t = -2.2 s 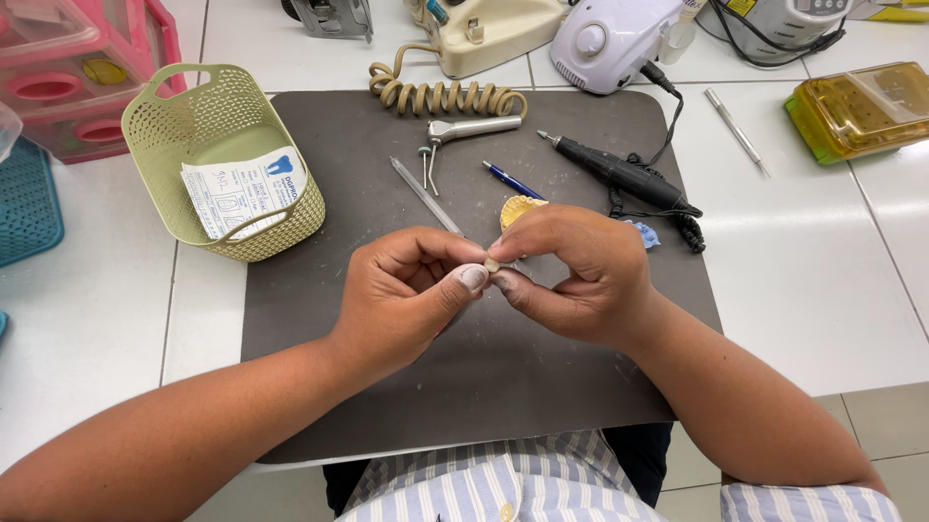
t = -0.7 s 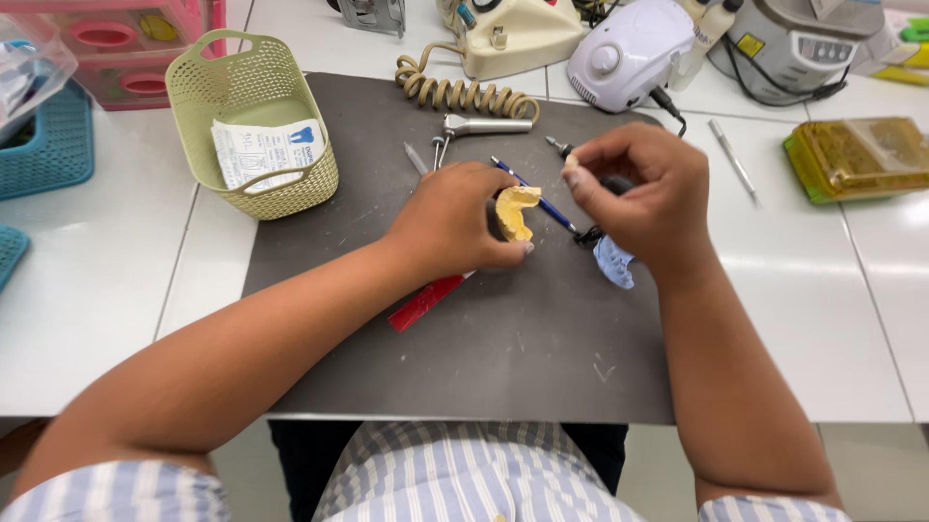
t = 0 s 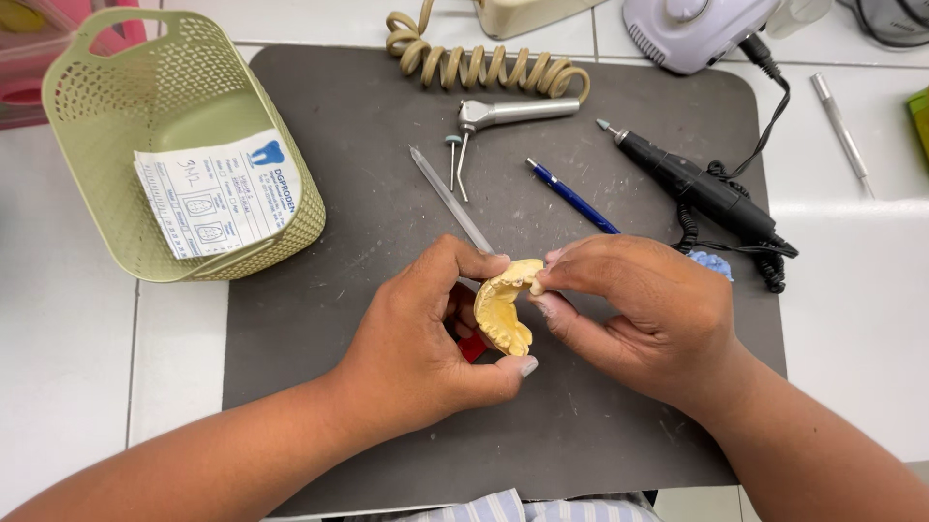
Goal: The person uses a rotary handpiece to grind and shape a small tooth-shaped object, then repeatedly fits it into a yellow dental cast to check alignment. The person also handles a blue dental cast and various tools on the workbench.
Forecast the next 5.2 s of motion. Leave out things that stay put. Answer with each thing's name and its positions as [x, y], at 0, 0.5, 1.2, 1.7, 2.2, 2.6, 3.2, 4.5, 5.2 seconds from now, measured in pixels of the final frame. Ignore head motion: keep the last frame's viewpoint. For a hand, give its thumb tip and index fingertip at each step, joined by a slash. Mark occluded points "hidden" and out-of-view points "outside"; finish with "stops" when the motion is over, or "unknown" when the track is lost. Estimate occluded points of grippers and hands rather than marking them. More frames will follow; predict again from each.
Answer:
small tooth-shaped crown: [536, 287] [537, 318] [538, 372] hidden hidden hidden hidden hidden [503, 437]
yellow dental cast: [501, 304] [502, 316] [511, 356] [509, 399] [511, 399] [508, 420] [523, 445] [513, 377] [489, 426]
left hand: [521, 364]/[494, 272] [516, 367]/[497, 285] [503, 403]/[536, 332] [512, 435]/[533, 402] [505, 429]/[541, 398] [492, 445]/[532, 439] [522, 440]/[520, 394] [508, 389]/[549, 363] [476, 425]/[517, 401]
right hand: [543, 297]/[554, 272] [542, 304]/[554, 282] [529, 392]/[564, 367] [547, 443]/[563, 432] [547, 457]/[561, 436] [532, 478]/[549, 479] [543, 470]/[580, 430] [526, 431]/[565, 392] [496, 515]/[524, 499]

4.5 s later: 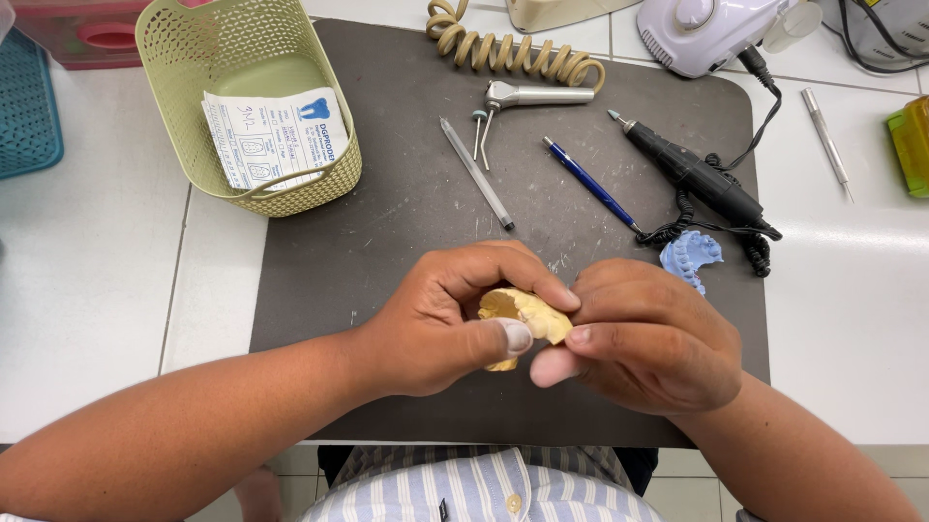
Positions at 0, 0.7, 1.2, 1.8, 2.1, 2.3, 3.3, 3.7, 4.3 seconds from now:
small tooth-shaped crown: hidden [509, 376] [547, 264] hidden hidden hidden hidden hidden hidden
yellow dental cast: [523, 319] [498, 359] [522, 294] [543, 281] [546, 240] [555, 223] [570, 159] [591, 143] [540, 214]
left hand: [515, 338]/[554, 315] [482, 371]/[522, 351] [515, 287]/[524, 253] [519, 305]/[539, 243] [535, 277]/[557, 203] [552, 259]/[568, 186] [579, 192]/[594, 120] [588, 156]/[597, 108] [573, 168]/[579, 135]
right hand: [530, 373]/[570, 330] [499, 441]/[528, 418] [556, 281]/[582, 258] [572, 257]/[595, 240] [578, 228]/[587, 209] [585, 206]/[592, 188] [548, 133]/[561, 98] [535, 109]/[562, 71] [531, 249]/[563, 156]

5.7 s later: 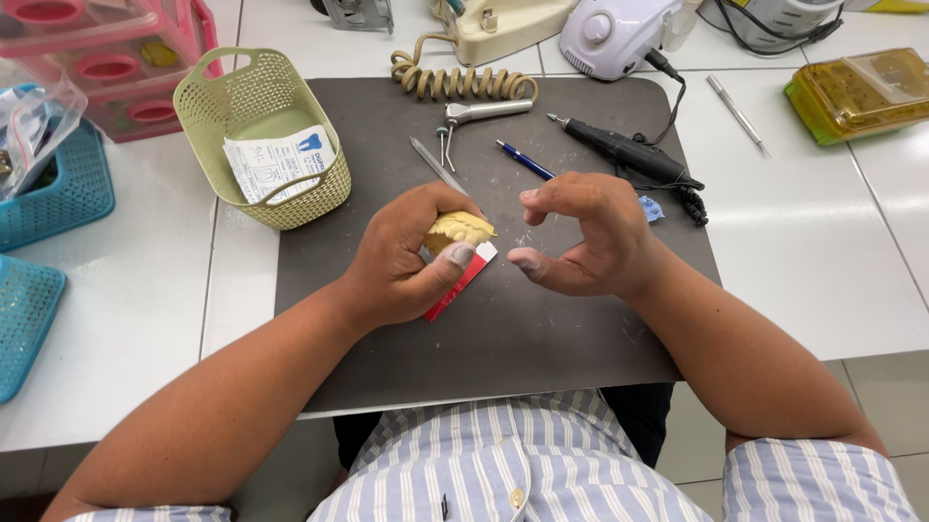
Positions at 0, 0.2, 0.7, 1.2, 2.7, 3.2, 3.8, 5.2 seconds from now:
small tooth-shaped crown: hidden hidden hidden [505, 215] hidden hidden hidden [463, 217]
yellow dental cast: [457, 232] [469, 250] [467, 253] [474, 234] [478, 175] [490, 166] [491, 188] [429, 213]
blue dental cast: [650, 209] [650, 209] [650, 209] [650, 209] [646, 215] [646, 222] [611, 163] [553, 270]
left hand: [466, 245]/[474, 221] [484, 267]/[484, 236] [464, 268]/[486, 224] [456, 256]/[487, 194] [492, 209]/[489, 149] [500, 195]/[501, 152] [480, 201]/[513, 163] [451, 229]/[469, 189]
right hand: [508, 263]/[533, 200] [503, 269]/[519, 223] [498, 247]/[502, 223] [514, 229]/[516, 208] [640, 252]/[666, 174] [620, 254]/[643, 161] [624, 128]/[591, 147] [531, 225]/[533, 193]

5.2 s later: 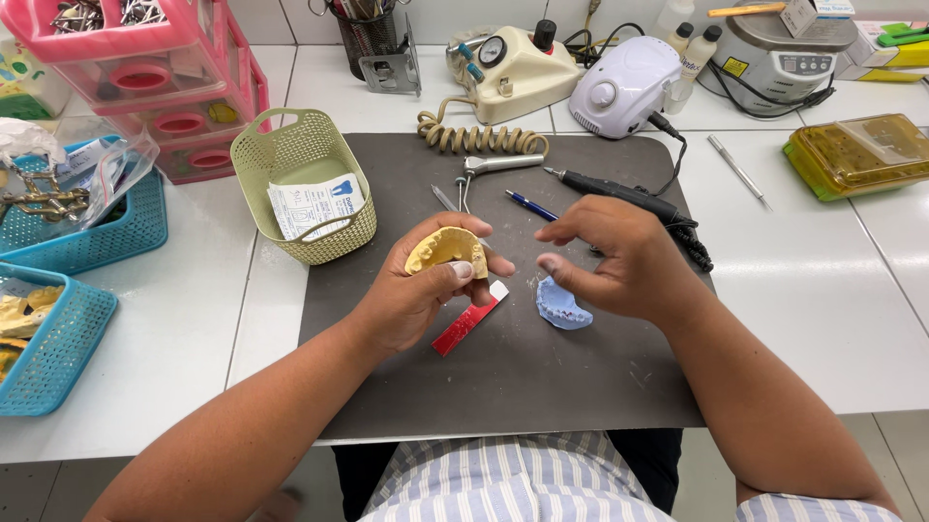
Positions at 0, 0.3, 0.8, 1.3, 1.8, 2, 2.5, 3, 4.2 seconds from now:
small tooth-shaped crown: [478, 257] [479, 254] [480, 251] [481, 247] [481, 244] [487, 249] [493, 262] [500, 267] hidden
yellow dental cast: [446, 252] [449, 250] [444, 245] [444, 250] [452, 237] [457, 244] [463, 258] [473, 268] [440, 244]
left hand: [466, 267]/[484, 231] [464, 272]/[486, 229] [440, 229]/[475, 222] [448, 227]/[463, 231] [460, 235]/[452, 214] [471, 245]/[452, 220] [474, 263]/[454, 236] [490, 280]/[489, 244] [455, 253]/[448, 210]
right hand: [541, 266]/[543, 236] [559, 238]/[563, 227] [577, 252]/[588, 250] [581, 244]/[591, 228] [520, 274]/[532, 243] [511, 277]/[515, 249] [510, 285]/[504, 254] [505, 281]/[516, 264] [571, 224]/[566, 211]

